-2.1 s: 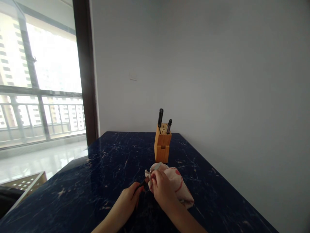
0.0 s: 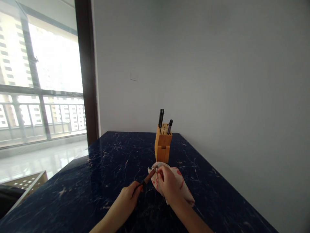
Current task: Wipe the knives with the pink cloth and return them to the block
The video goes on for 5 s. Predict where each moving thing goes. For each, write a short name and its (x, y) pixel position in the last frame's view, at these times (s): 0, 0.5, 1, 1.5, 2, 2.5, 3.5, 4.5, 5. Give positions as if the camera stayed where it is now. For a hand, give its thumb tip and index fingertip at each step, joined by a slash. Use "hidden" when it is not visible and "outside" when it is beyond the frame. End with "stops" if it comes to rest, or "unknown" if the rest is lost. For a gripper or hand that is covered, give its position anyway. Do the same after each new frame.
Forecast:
small black-handled knife: (147, 179) (146, 179) (147, 179) (146, 180) (146, 180) (147, 181) (144, 186) stops
right hand: (160, 171)/(157, 174) (155, 180)/(150, 181) (158, 175)/(154, 178) (156, 176)/(153, 177) (156, 177)/(152, 178) (156, 177)/(152, 178) (151, 182)/(147, 184) stops

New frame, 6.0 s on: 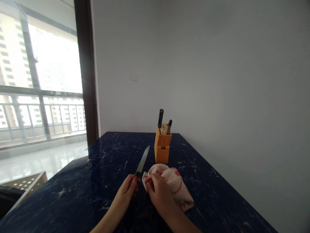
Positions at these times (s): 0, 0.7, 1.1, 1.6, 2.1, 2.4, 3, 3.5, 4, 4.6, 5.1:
small black-handled knife: (139, 170) (130, 176) (131, 177) (126, 176) (131, 176) (136, 178) (139, 182) stops
left hand: (138, 178)/(140, 181) (140, 182)/(139, 179) (137, 174)/(137, 176) (131, 173)/(131, 177) (136, 175)/(137, 175) (139, 180)/(139, 183) (142, 183)/(140, 195) (142, 183)/(141, 194) (142, 184)/(143, 192) (141, 183)/(141, 194) (141, 182)/(141, 194)
right hand: (150, 181)/(146, 181) (145, 190)/(146, 181) (149, 188)/(149, 181) (152, 190)/(148, 182) (161, 181)/(155, 174) (157, 182)/(152, 176) (151, 182)/(147, 183) (151, 183)/(146, 182) (151, 186)/(146, 185) (154, 185)/(148, 183) (156, 185)/(150, 183)

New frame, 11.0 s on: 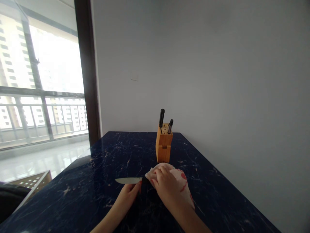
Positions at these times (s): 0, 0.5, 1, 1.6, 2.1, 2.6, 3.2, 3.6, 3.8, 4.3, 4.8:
small black-handled knife: (140, 180) (141, 182) (138, 183) (140, 183) (140, 181) (137, 180) (139, 168) (137, 174) (133, 177) (138, 179) (137, 179)
left hand: (144, 181)/(140, 194) (144, 183)/(142, 195) (144, 182)/(141, 196) (144, 182)/(142, 196) (143, 179)/(142, 195) (141, 177)/(140, 191) (139, 173)/(135, 190) (135, 172)/(137, 170) (134, 173)/(136, 173) (137, 174)/(138, 174) (140, 177)/(141, 183)
right hand: (156, 178)/(154, 176) (156, 180)/(152, 178) (149, 184)/(146, 183) (153, 182)/(150, 181) (158, 180)/(154, 180) unknown

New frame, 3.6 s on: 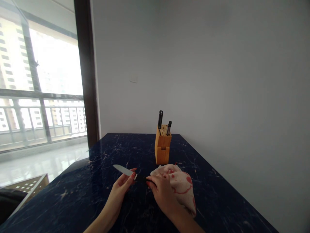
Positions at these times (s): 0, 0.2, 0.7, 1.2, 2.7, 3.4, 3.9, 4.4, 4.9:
small black-handled knife: (135, 175) (132, 179) (136, 181) (136, 181) (138, 180) (138, 179) (135, 177) (129, 172) (136, 175)
pink patterned cloth: (179, 186) (179, 186) (183, 186) (172, 186) (174, 186) (174, 186) (178, 185) (179, 184) (174, 184)
left hand: (134, 174)/(136, 172) (133, 175)/(135, 175) (135, 176)/(136, 176) (139, 179)/(140, 185) (139, 179)/(141, 184) (138, 178)/(139, 184) (133, 176)/(134, 177) (126, 172)/(126, 173) (133, 175)/(134, 174)
right hand: (150, 181)/(145, 180) (151, 182)/(148, 179) (161, 174)/(157, 176) (147, 183)/(141, 185) (153, 186)/(147, 182) (155, 185)/(147, 182) (162, 182)/(155, 180) (155, 179)/(153, 168) (149, 176)/(149, 173)

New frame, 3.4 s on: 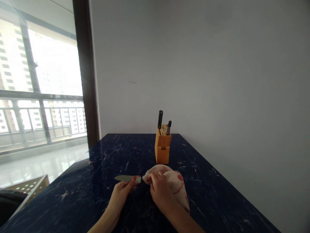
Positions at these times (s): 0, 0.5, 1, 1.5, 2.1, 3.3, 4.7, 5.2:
small black-handled knife: (139, 179) (135, 177) (129, 172) (136, 175) (173, 130) (163, 131) stops
large knife with steel-and-black handle: (168, 133) (168, 133) (168, 133) (168, 133) (168, 133) (168, 133) (134, 174) (126, 169)
left hand: (138, 178)/(139, 184) (134, 176)/(135, 178) (126, 173)/(126, 173) (133, 175)/(134, 174) (136, 174)/(144, 189) (137, 174)/(145, 190) (140, 179)/(147, 175) (133, 173)/(135, 174)
right hand: (155, 185)/(148, 182) (163, 182)/(156, 180) (155, 179)/(153, 168) (149, 176)/(149, 173) (185, 129)/(183, 127) (164, 117)/(169, 123) (150, 176)/(149, 177) (158, 187)/(153, 181)

